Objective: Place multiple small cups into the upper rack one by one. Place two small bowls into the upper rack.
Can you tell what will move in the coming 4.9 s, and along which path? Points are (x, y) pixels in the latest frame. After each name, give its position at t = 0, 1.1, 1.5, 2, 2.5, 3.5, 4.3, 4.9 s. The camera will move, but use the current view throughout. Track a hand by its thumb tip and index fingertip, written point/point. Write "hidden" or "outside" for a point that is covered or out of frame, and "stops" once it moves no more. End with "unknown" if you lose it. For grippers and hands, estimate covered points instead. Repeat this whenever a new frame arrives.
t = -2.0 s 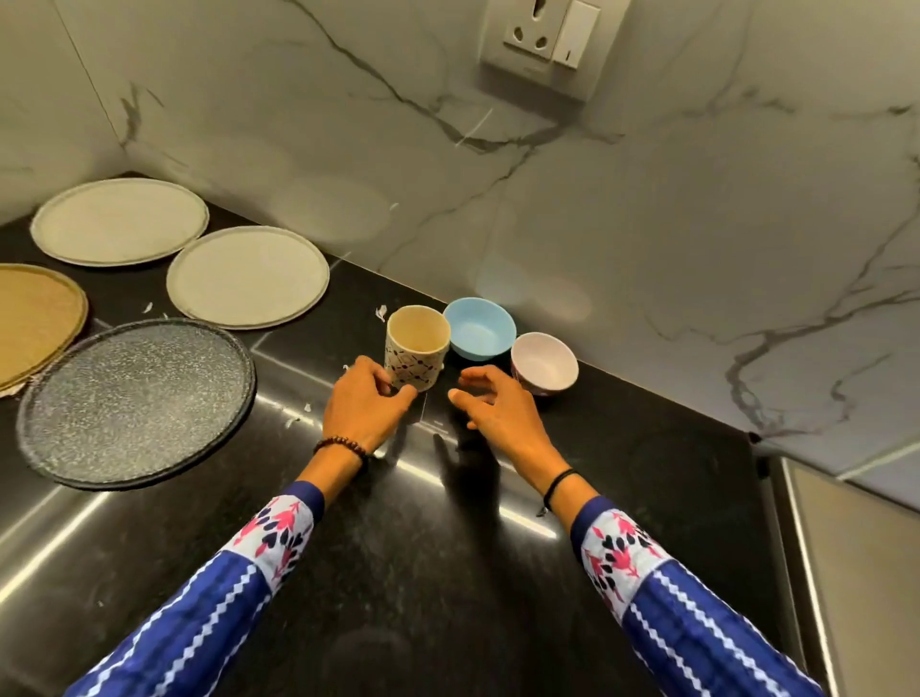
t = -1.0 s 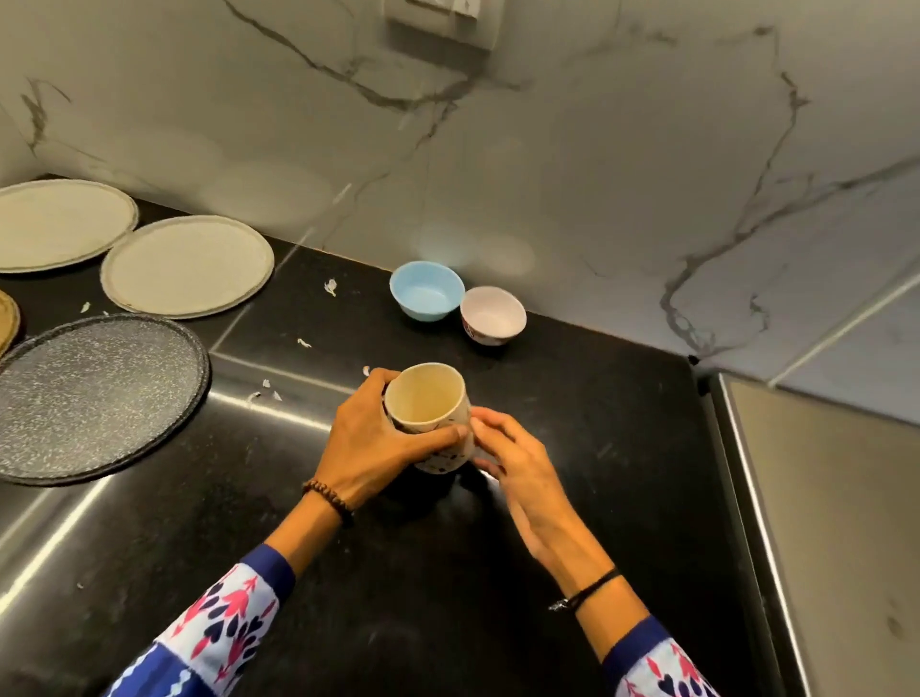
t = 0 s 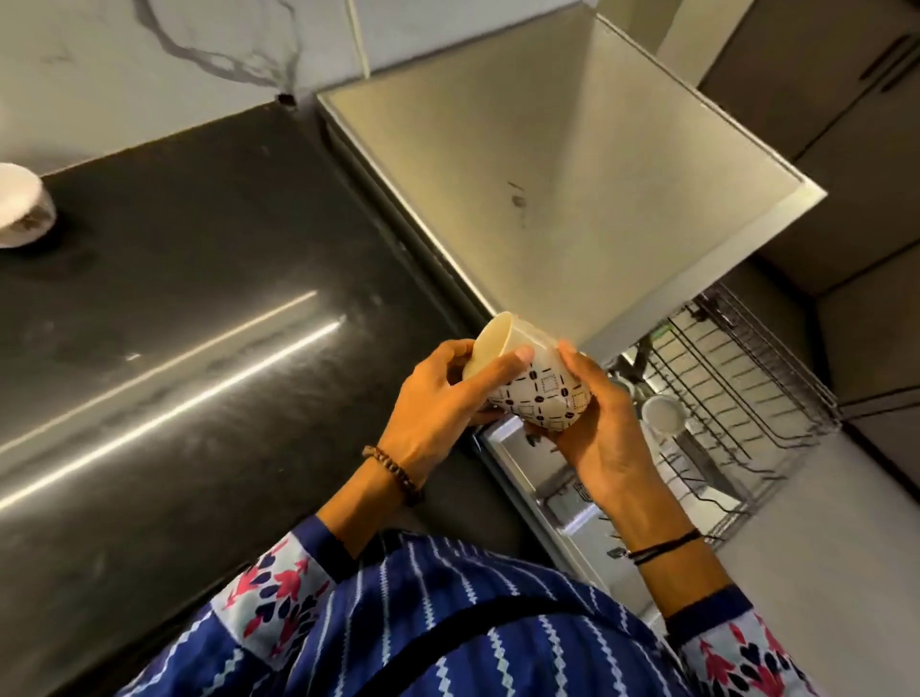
cream mug with black geometric pattern: (528, 374) (697, 477) (684, 459) (671, 470) (674, 471) stops
small pale pink floral bowl: (19, 205) (19, 205) (19, 205) (19, 205) (19, 205) (19, 205) (19, 205) outside
left hand: (524, 356)/(498, 345) (648, 514)/(634, 499) (639, 512)/(632, 500) (640, 513)/(631, 503) (642, 508)/(636, 501) (542, 355)/(540, 336) (60, 281)/(45, 263) outside
right hand: (567, 354)/(539, 349) (688, 483)/(718, 457) (678, 475)/(700, 440) (672, 491)/(689, 449) (679, 496)/(700, 454) (567, 376)/(566, 346) (97, 257)/(103, 234) outside

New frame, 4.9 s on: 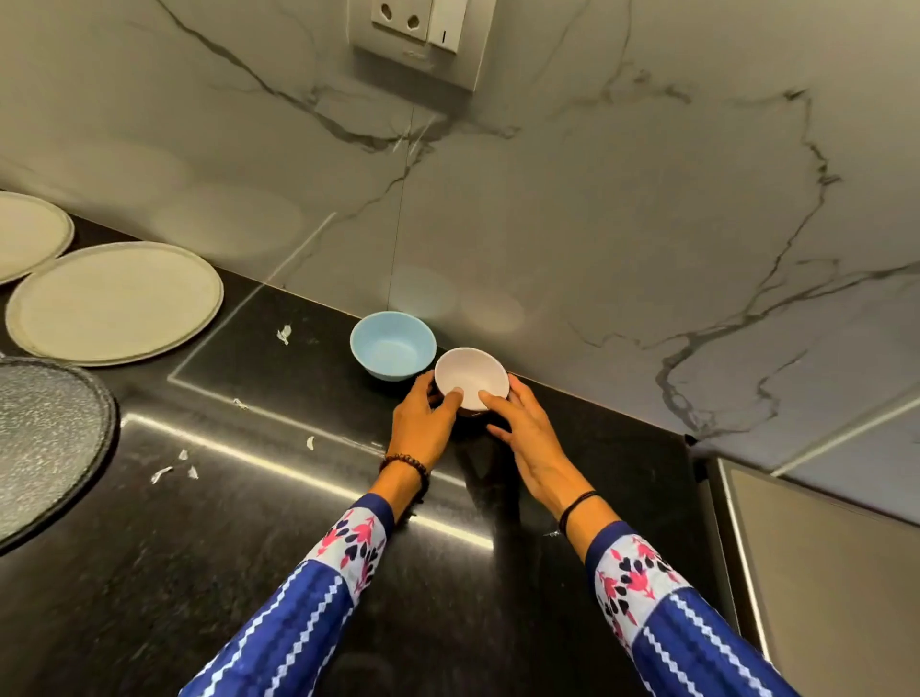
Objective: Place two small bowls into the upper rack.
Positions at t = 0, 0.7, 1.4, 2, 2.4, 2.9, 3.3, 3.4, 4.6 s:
small pale pink floral bowl: (471, 379) (628, 585) outside outside outside outside outside stops
left hand: (457, 390)/(446, 368) (587, 568)/(595, 541) outside outside outside outside outside outside (618, 692)/(621, 685)
right hand: (482, 394)/(491, 370) (694, 622)/(677, 596) outside outside outside outside outside outside outside

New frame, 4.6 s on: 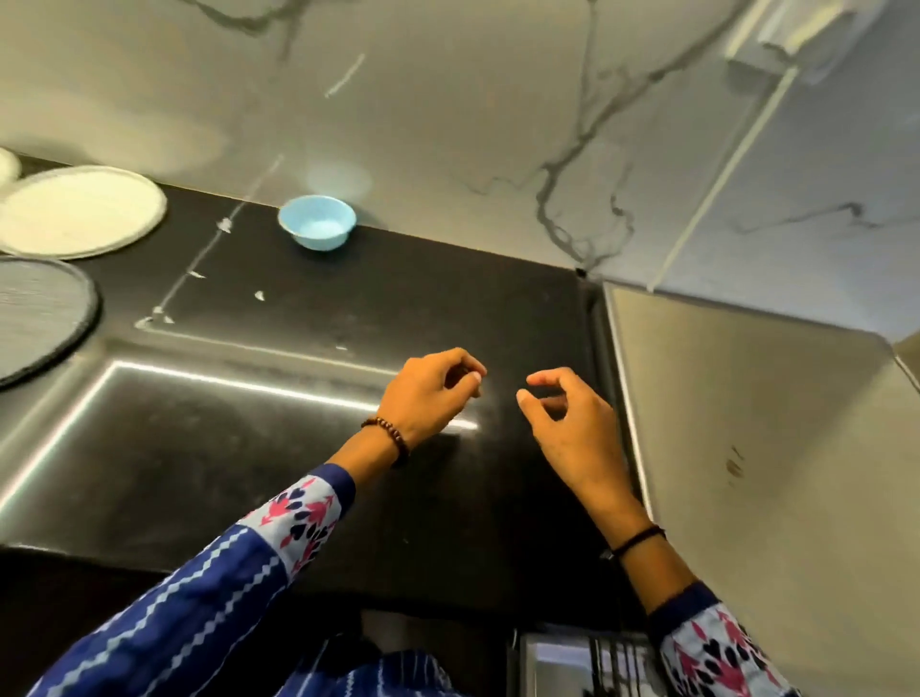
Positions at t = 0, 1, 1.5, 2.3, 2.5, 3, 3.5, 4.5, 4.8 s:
small light blue bowl: (316, 223) (307, 210) (327, 225) (529, 392) (618, 484) outside outside outside outside
left hand: (477, 374)/(483, 375) (291, 220)/(277, 207) (297, 226)/(290, 215) (486, 372)/(493, 366) (574, 459)/(578, 451) outside outside outside outside
right hand: (523, 393)/(528, 384) (312, 219)/(327, 208) (342, 226)/(360, 229) (576, 413)/(574, 401) (681, 522)/(666, 507) outside outside outside outside

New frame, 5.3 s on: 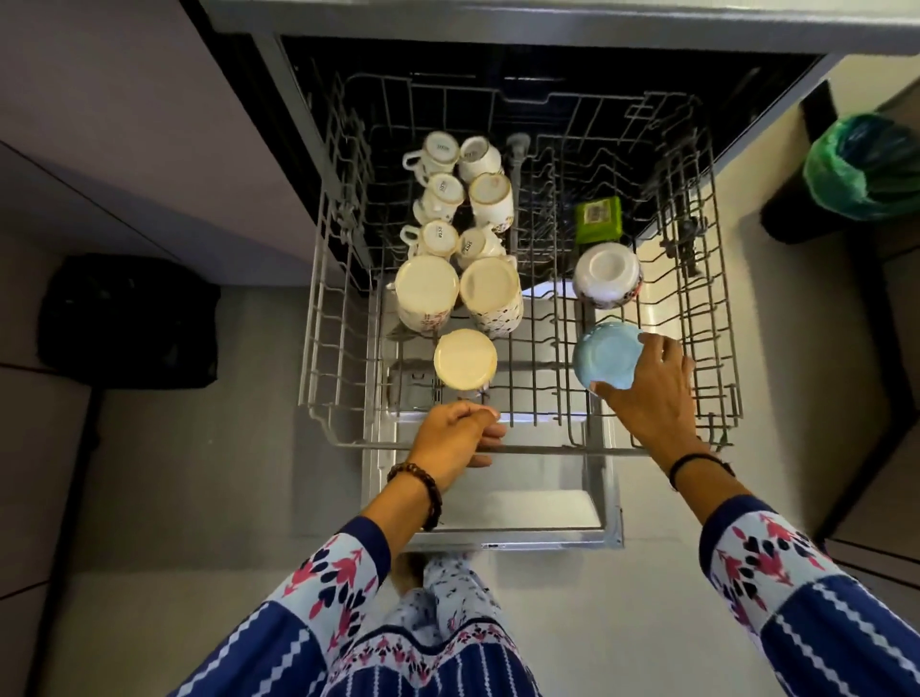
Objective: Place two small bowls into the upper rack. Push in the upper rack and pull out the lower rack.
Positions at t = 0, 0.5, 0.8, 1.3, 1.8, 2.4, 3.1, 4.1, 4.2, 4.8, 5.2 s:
small light blue bowl: (608, 358) (598, 127) stops
upper dishwasher wire rack: (520, 273) (520, 273) (520, 273) (520, 273) (523, 209) (520, 142) (522, 105) (516, 136) stops
lower dishwasher wire rack: hidden hidden hidden hidden hidden hidden (499, 216) (499, 216) (489, 219) (487, 252) (488, 331)
left hand: (491, 411)/(500, 417) (457, 458)/(464, 463) (455, 453)/(463, 458) (446, 423)/(446, 426) (434, 324)/(450, 324) (463, 215)/(468, 210) (460, 131)/(467, 127) (479, 254)/(472, 217) (479, 258)/(477, 225) (469, 326)/(470, 318) (464, 439)/(480, 435)
right hand: (593, 390)/(642, 343) (565, 460)/(579, 461) (558, 451)/(563, 449) (573, 442)/(567, 441) (577, 337)/(565, 335) (562, 227)/(558, 219) (562, 156)/(562, 140) (498, 261)/(506, 218) (500, 268)/(505, 221) (502, 329)/(503, 312) (515, 443)/(507, 439)

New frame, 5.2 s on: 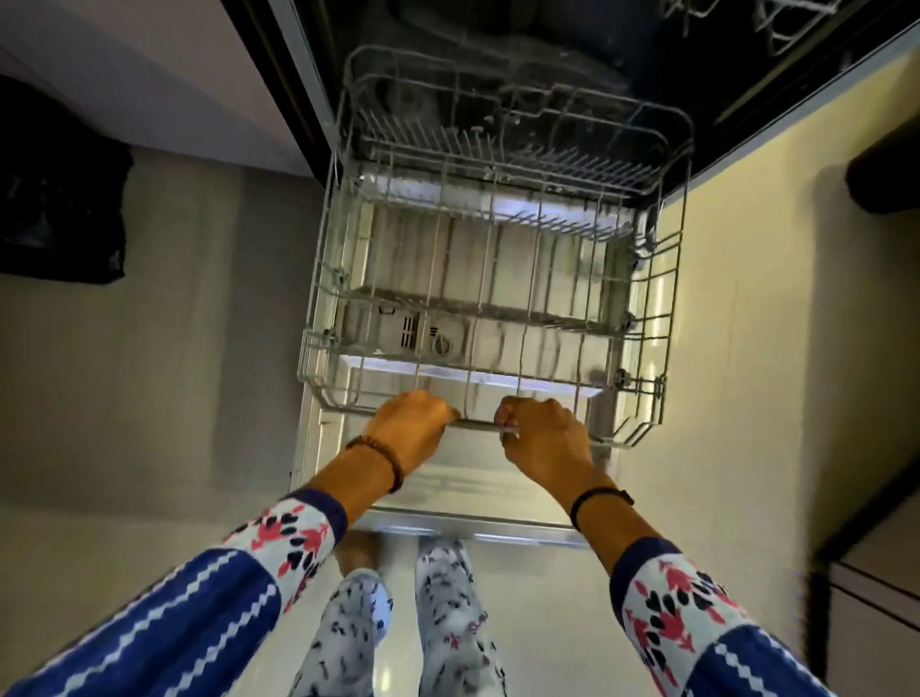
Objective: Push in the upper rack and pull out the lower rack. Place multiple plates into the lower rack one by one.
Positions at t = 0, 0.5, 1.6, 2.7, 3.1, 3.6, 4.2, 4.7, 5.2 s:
lower dishwasher wire rack: (496, 256) (488, 307) (487, 316) stops
left hand: (436, 412)/(459, 408) (426, 478)/(444, 461) unknown
right hand: (508, 427)/(496, 419) (452, 472)/(451, 465) unknown

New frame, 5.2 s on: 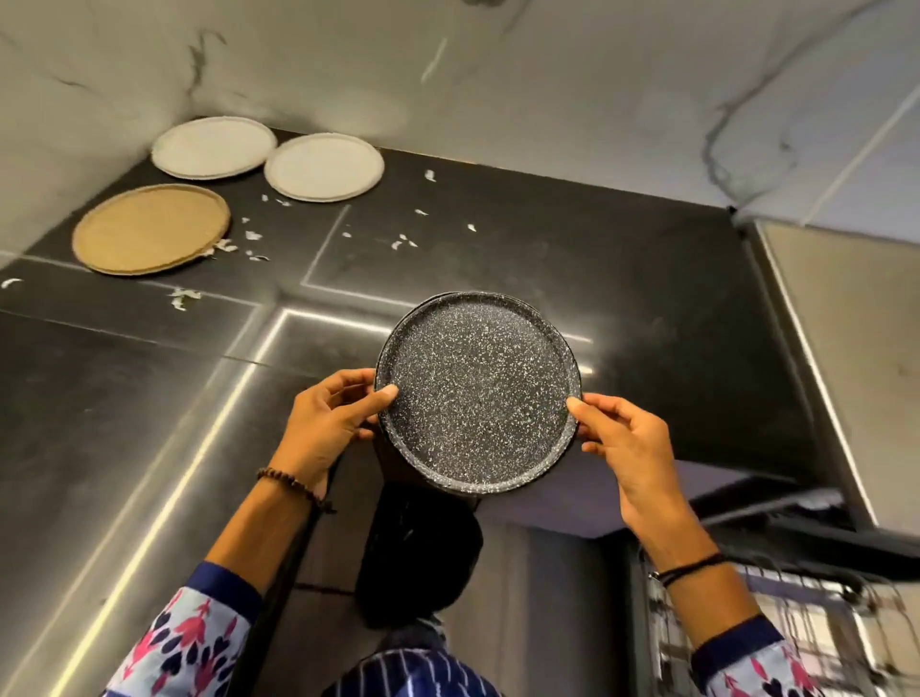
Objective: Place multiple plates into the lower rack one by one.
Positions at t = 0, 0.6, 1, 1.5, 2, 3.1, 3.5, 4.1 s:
dark gray speckled plate: (479, 392) (794, 661) outside outside outside outside outside outside
left hand: (393, 388)/(384, 376) (706, 623)/(679, 597) (784, 648)/(772, 627) (849, 691)/(856, 683) outside outside outside (878, 667)/(878, 662)
right hand: (571, 403)/(574, 401) outside outside outside outside outside outside (900, 681)/(895, 673)

